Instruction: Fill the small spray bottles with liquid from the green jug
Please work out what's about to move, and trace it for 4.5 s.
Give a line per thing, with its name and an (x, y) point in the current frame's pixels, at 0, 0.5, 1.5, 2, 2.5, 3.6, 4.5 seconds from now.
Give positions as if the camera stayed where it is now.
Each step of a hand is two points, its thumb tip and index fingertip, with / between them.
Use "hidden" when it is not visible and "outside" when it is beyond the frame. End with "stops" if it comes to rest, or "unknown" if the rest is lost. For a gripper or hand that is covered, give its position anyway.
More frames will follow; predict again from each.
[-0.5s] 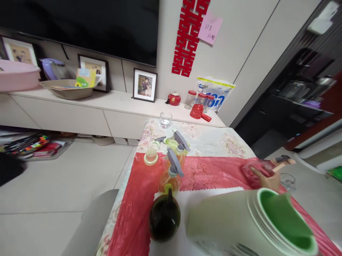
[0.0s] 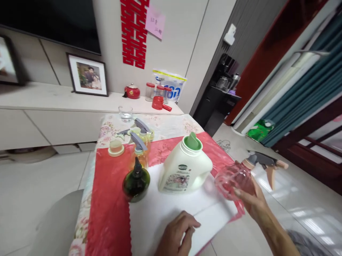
pink translucent spray bottle: (234, 181) outside (181, 251) (238, 187) (222, 147) (216, 126) (216, 119)
grey and peach trigger spray head: (264, 163) (210, 230) (165, 212) (130, 215) (148, 223) stops
left hand: (193, 230)/(201, 231) outside/(228, 251) outside/(170, 213) (141, 221)/(143, 198) (156, 231)/(158, 204) (154, 233)/(158, 202) (153, 236)/(158, 202)

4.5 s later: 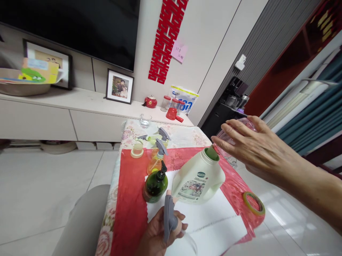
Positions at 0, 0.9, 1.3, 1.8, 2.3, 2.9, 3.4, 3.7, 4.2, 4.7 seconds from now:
pink translucent spray bottle: (235, 137) (219, 206) (212, 233) (193, 236) (191, 249) (189, 252) (186, 250) (183, 241) outside outside
grey and peach trigger spray head: (170, 218) (136, 194) (139, 195) (160, 209) (161, 211) (162, 216) (155, 202) (152, 195) (170, 194) (167, 195)
left hand: (176, 229)/(176, 203) (146, 208)/(145, 192) (148, 206)/(146, 192) (171, 222)/(171, 210) (169, 231)/(172, 214) (169, 231)/(174, 215) (162, 222)/(167, 207) (161, 213)/(165, 199) (176, 212)/(176, 202) (178, 208)/(183, 208)

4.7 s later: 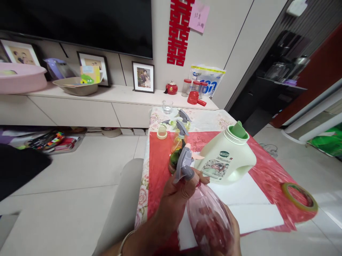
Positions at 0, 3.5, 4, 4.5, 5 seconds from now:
pink translucent spray bottle: (208, 219) (196, 138) stops
grey and peach trigger spray head: (185, 166) (202, 121) stops
left hand: (195, 177)/(202, 179) (197, 209)/(202, 206) (161, 179)/(167, 186) (185, 196)/(185, 217) (179, 174)/(178, 196)

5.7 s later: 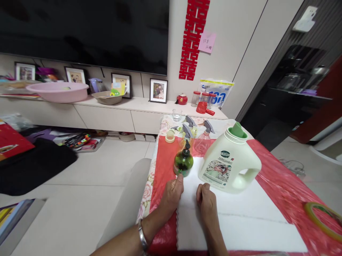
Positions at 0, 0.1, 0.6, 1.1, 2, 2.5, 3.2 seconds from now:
dark green pump bottle: (183, 162) (183, 162) (183, 162) (183, 162) (183, 163) (187, 165) (190, 171)
left hand: (182, 173)/(178, 192) (183, 173)/(178, 192) (183, 174)/(178, 193) (184, 176)/(179, 194) (182, 170)/(177, 160) (193, 168)/(182, 154) (193, 175)/(185, 158)
right hand: (205, 182)/(199, 202) (205, 182)/(199, 202) (205, 182)/(198, 203) (204, 182)/(197, 202) (201, 185)/(194, 198) (186, 160)/(194, 158) (188, 160)/(193, 158)

